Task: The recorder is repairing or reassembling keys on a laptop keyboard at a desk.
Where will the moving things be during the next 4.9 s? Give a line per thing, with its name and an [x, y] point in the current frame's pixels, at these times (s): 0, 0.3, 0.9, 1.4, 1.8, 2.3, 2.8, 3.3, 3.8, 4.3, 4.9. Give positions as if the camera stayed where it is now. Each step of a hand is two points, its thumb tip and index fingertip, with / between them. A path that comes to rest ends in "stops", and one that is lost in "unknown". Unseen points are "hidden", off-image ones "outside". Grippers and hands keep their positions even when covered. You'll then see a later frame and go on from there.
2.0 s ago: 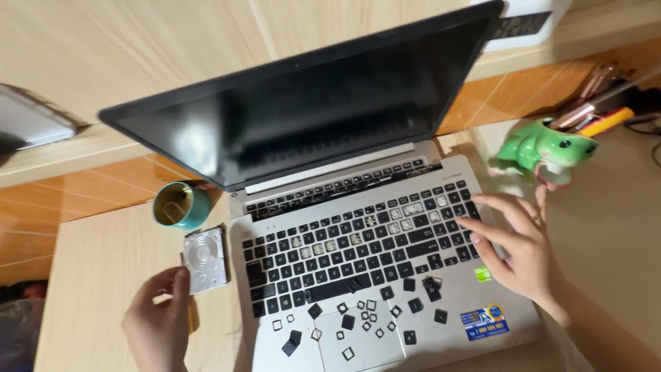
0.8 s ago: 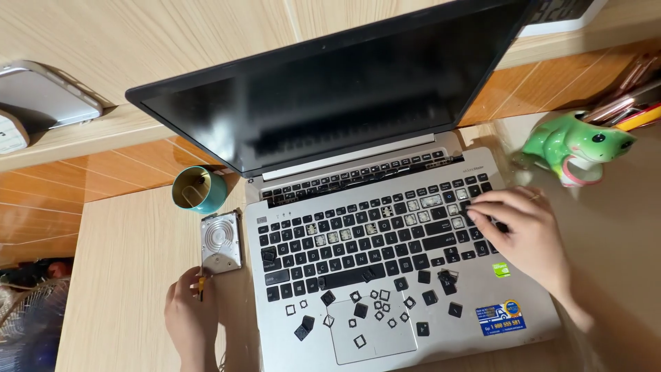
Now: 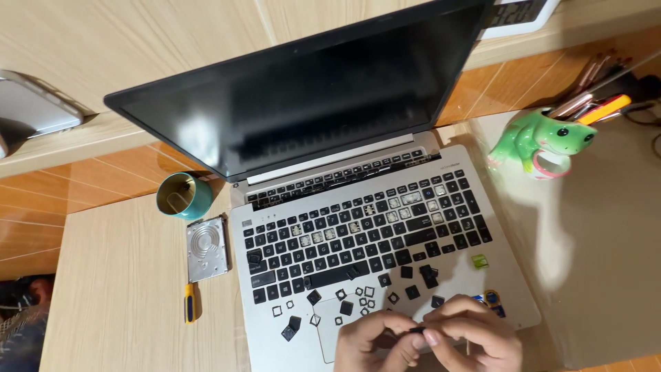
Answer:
black keycap: [417, 331] [381, 324] [370, 318] [378, 323] [376, 323] [375, 321] [394, 310] [411, 343] [411, 371] [424, 354] outside
left hand: [419, 339]/[416, 329] [384, 326]/[380, 327] [372, 317]/[367, 312] [380, 323]/[373, 321] [378, 321]/[372, 318] [376, 319]/[370, 318] [394, 312]/[392, 307] [400, 342]/[403, 330] [396, 362]/[396, 355] [403, 368]/[392, 354] outside/[412, 371]
right hand: [429, 326]/[433, 321] [467, 248]/[449, 221] [463, 241]/[436, 217] [452, 238]/[434, 217] [453, 236]/[438, 216] [452, 235]/[435, 218] [465, 240]/[456, 217] [426, 355]/[415, 325] outside/[412, 346] [426, 369]/[424, 338] outside/[434, 353]

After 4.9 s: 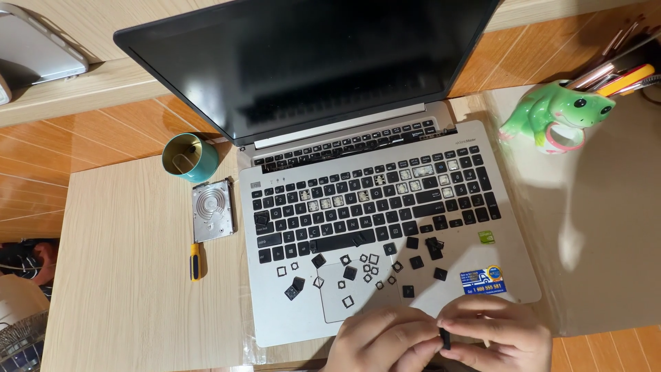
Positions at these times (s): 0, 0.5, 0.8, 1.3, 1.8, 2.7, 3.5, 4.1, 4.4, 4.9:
black keycap: [445, 338] [452, 341] [452, 344] [451, 342] [455, 302] [492, 241] [486, 240] [461, 221] [448, 260] [439, 250]
small square key hinge clip: hidden hidden hidden hidden hidden hidden hidden hidden [432, 277] [432, 260]
left hand: [440, 343]/[427, 331] [445, 351]/[440, 333] [447, 358]/[439, 342] [449, 354]/[438, 336] [408, 326]/[406, 312] [388, 272]/[388, 266] [365, 269]/[372, 266] [384, 267]/[383, 263] [412, 279]/[417, 266] [434, 263]/[433, 252]
right hand: [444, 347]/[447, 318] [453, 347]/[453, 323] [455, 353]/[452, 327] [452, 347]/[453, 325] [458, 307]/[459, 278] [502, 253]/[495, 230] [502, 254]/[484, 228] [479, 230]/[454, 211] [472, 264]/[438, 244] [461, 253]/[441, 242]

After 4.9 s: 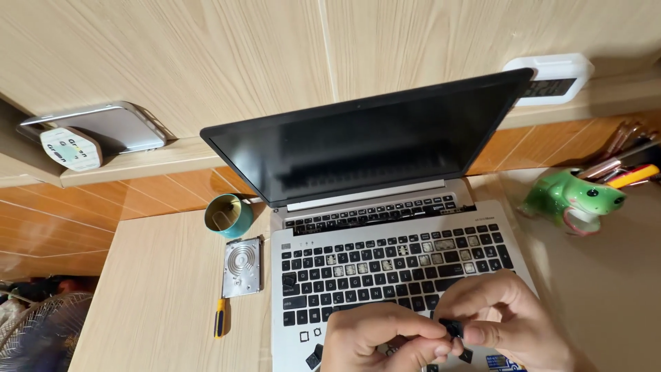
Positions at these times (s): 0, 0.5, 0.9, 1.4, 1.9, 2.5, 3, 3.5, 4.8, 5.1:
black keycap: [451, 329] [445, 309] [446, 310] [451, 314] [451, 311] [448, 332] [432, 323] [436, 327] [446, 359] [453, 357]
small square key hinge clip: [444, 339] [443, 322] [445, 318] [441, 321] hidden hidden [432, 337] hidden [432, 362] [433, 355]
left hand: [446, 344]/[445, 332] [430, 316]/[423, 309] [431, 314]/[405, 311] [431, 313]/[423, 304] [416, 294]/[427, 279] [439, 338]/[443, 324] [425, 338]/[425, 334] [426, 350]/[429, 333] [428, 359]/[423, 357] [428, 357]/[424, 357]
right hand: [473, 333]/[454, 318] [468, 312]/[457, 304] [466, 314]/[458, 306] [473, 314]/[472, 305] [473, 310]/[473, 304] [460, 329]/[464, 334] [446, 317]/[445, 316] [450, 320]/[441, 317] outside/[451, 342] outside/[458, 338]

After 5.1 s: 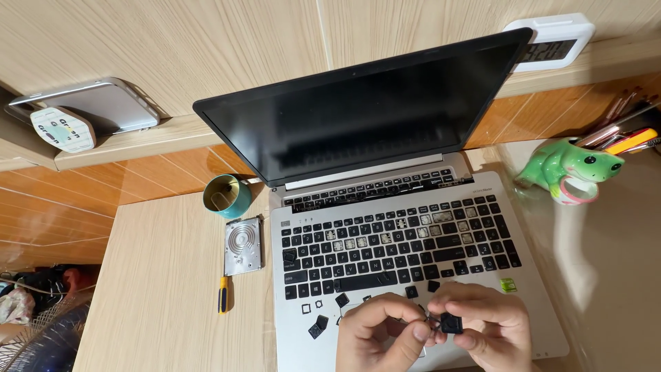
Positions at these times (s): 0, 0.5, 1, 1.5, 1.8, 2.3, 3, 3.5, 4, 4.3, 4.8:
black keycap: [451, 323] [456, 325] [460, 340] [461, 342] [460, 342] [463, 341] [458, 335] [465, 331] [463, 328] [461, 331] [462, 337]
small square key hinge clip: [432, 322] [451, 337] [462, 351] [460, 351] [449, 346] [431, 339] [433, 324] [426, 322] [435, 334] [436, 337] [448, 347]
left hand: [427, 324]/[423, 325] [435, 337]/[433, 339] [443, 350]/[445, 345] [444, 350]/[444, 348] [440, 347]/[439, 348] [422, 336]/[414, 341] [424, 324]/[424, 311] [415, 325]/[411, 307] [418, 332]/[413, 323] [424, 338]/[423, 331] [434, 343]/[422, 342]
right hand: [464, 339]/[456, 306] [473, 339]/[457, 310] [482, 357]/[466, 328] [484, 359]/[462, 307] [481, 359]/[462, 296] [482, 354]/[457, 292] [477, 345]/[458, 293] [486, 341]/[461, 293] [485, 332]/[463, 307] [483, 335]/[467, 319] [486, 342]/[469, 324]

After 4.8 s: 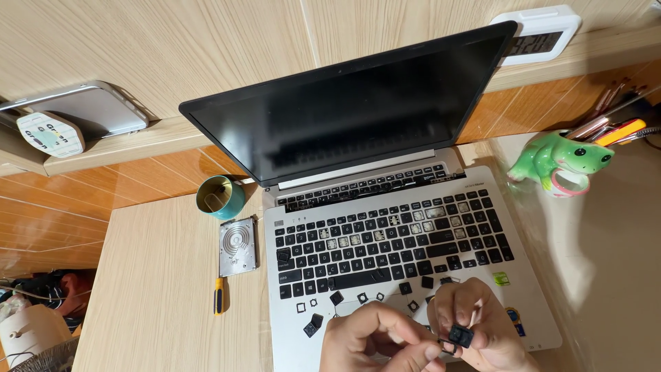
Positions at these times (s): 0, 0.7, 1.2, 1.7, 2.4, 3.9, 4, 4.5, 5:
black keycap: [461, 336] [461, 342] [458, 342] [453, 340] [443, 309] [430, 282] [436, 286] [436, 293] [436, 295]
left hand: [431, 343]/[419, 342] [439, 348]/[418, 348] [442, 349]/[422, 351] [444, 346]/[424, 349] [430, 321]/[419, 304] [421, 282]/[424, 289] [424, 283]/[426, 290] [432, 297]/[431, 286] [434, 302]/[429, 286]
right hand: [484, 340]/[468, 322] [483, 346]/[471, 329] [477, 351]/[467, 331] [469, 347]/[464, 332] [459, 313]/[460, 315] [447, 300]/[434, 268] [449, 310]/[432, 268] [435, 310]/[442, 284] [433, 304]/[443, 281]

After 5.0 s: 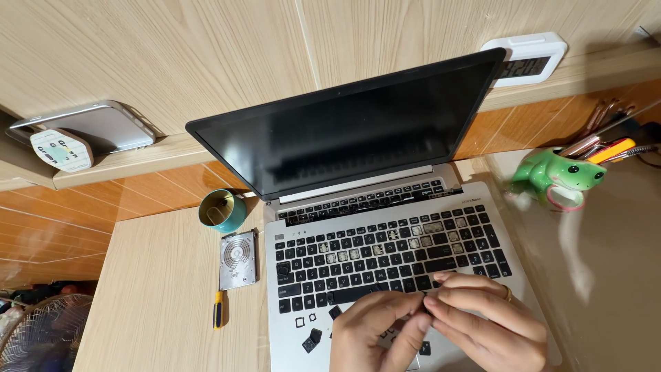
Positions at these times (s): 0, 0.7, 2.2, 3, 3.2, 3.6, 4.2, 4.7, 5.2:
black keycap: [427, 308] [427, 306] [443, 277] hidden hidden hidden hidden [452, 292] [460, 297]
small square key hinge clip: hidden hidden hidden hidden hidden hidden hidden [390, 286] [420, 299]
left hand: [425, 315]/[420, 299] [420, 313]/[418, 301] [434, 280]/[432, 262] [427, 306]/[424, 286] [421, 297]/[424, 278] [414, 271]/[405, 272] [426, 299]/[412, 279] [383, 291]/[378, 278] [406, 295]/[403, 287]
right hand: [424, 317]/[433, 295] [424, 314]/[435, 293] [439, 297]/[433, 263] [437, 294]/[423, 279] [429, 278]/[416, 258] [428, 271]/[412, 264] [431, 280]/[419, 271] [472, 294]/[447, 273] [475, 303]/[471, 284]

